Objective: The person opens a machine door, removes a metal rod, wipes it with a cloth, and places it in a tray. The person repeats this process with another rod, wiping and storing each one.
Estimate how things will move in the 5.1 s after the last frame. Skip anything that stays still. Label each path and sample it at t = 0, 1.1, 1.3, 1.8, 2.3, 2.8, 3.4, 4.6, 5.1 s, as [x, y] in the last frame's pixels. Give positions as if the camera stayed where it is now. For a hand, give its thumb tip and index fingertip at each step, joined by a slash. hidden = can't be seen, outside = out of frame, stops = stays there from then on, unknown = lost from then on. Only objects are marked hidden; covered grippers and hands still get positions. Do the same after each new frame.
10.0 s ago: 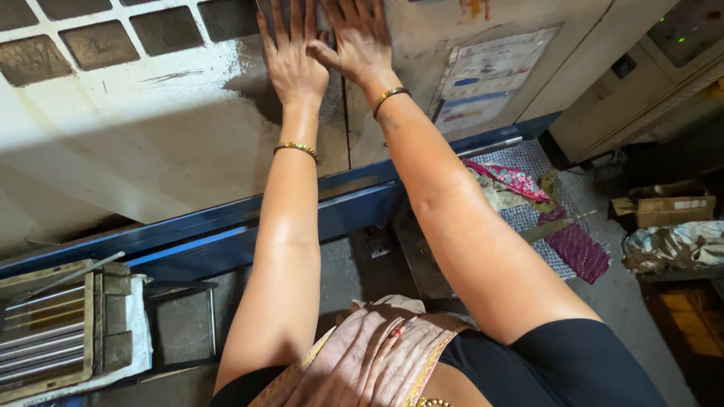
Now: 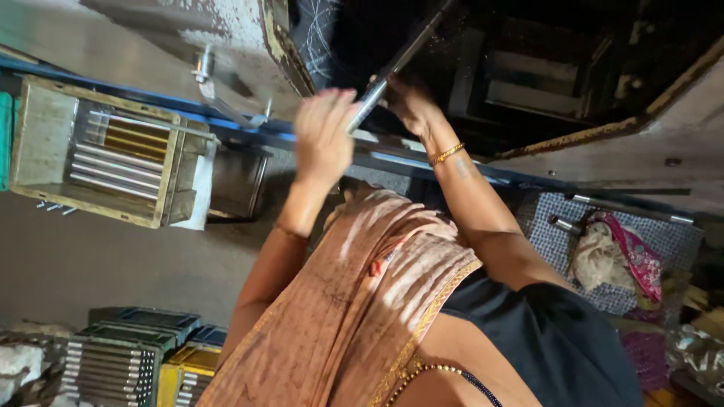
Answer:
shiny steel rod: [398, 64] [415, 58] [420, 57] [381, 86] [397, 117] [393, 155] [393, 259] [410, 259] [427, 276]
left hand: [336, 122]/[326, 100] [415, 112]/[401, 109] [413, 118]/[402, 114] [382, 141]/[374, 140] [383, 160]/[373, 147] [364, 179]/[350, 147] [373, 249]/[358, 236] [360, 236]/[361, 222] [377, 252]/[380, 234]
right hand: [385, 68]/[378, 68] outside/[405, 2] outside outside [409, 85]/[397, 86] [383, 150]/[395, 127] [438, 209]/[432, 189] [398, 224]/[410, 202] [444, 233]/[452, 216]

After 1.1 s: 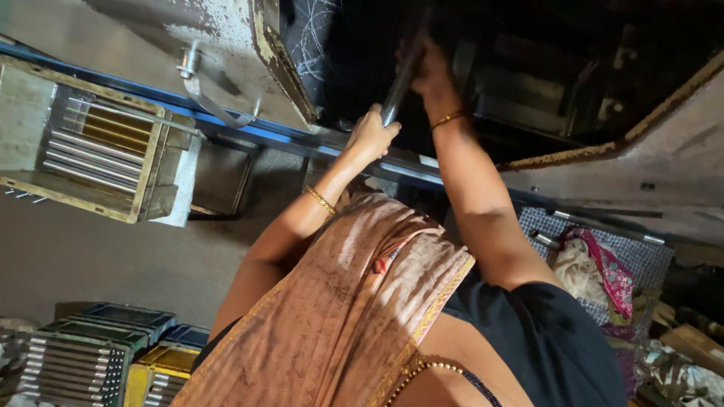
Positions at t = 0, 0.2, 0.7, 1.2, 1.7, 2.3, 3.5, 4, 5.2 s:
shiny steel rod: [405, 70] [410, 71] [371, 97] [386, 123] [388, 146] [391, 231] [406, 233] [418, 253] [555, 316]
left hand: [403, 122]/[390, 118] [401, 128]/[390, 123] [370, 148]/[362, 146] [369, 168]/[360, 154] [349, 185]/[337, 152] [355, 257]/[340, 243] [342, 242]/[343, 229] [358, 260]/[362, 241] [480, 283]/[480, 269]
right hand: [423, 5]/[399, 13] outside [447, 6]/[434, 2] [399, 95]/[387, 95] [369, 158]/[382, 136] [420, 221]/[415, 200] [380, 233]/[394, 211] [425, 245]/[435, 227] [550, 297]/[545, 297]

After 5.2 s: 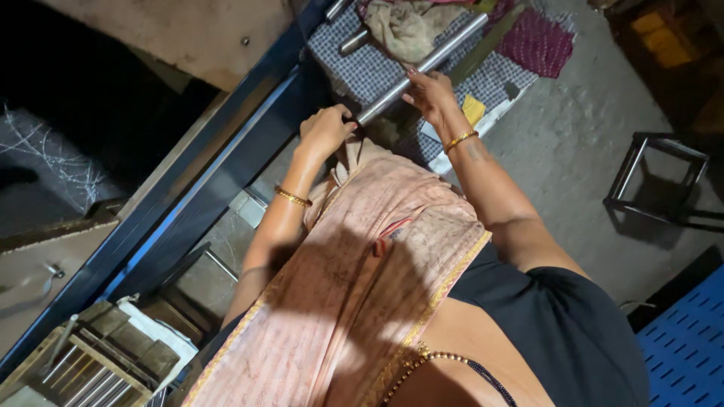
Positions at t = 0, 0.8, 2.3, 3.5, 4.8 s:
shiny steel rod: [421, 70] [441, 39] stops
dark metal rod with machined ends: [355, 42] [355, 42] [355, 42] [407, 4] [359, 78]
beige and pink cloth bundle: [409, 23] [412, 6] [376, 33] [418, 19] [410, 19]
left hand: [356, 126]/[348, 117] [367, 116]/[359, 108] [349, 22]/[388, 20] [354, 42]/[353, 31] [319, 131]/[309, 120]
right hand: [405, 63]/[407, 67] [396, 39]/outside [382, 46]/[378, 34] [389, 47]/[406, 18] [373, 71]/[361, 58]

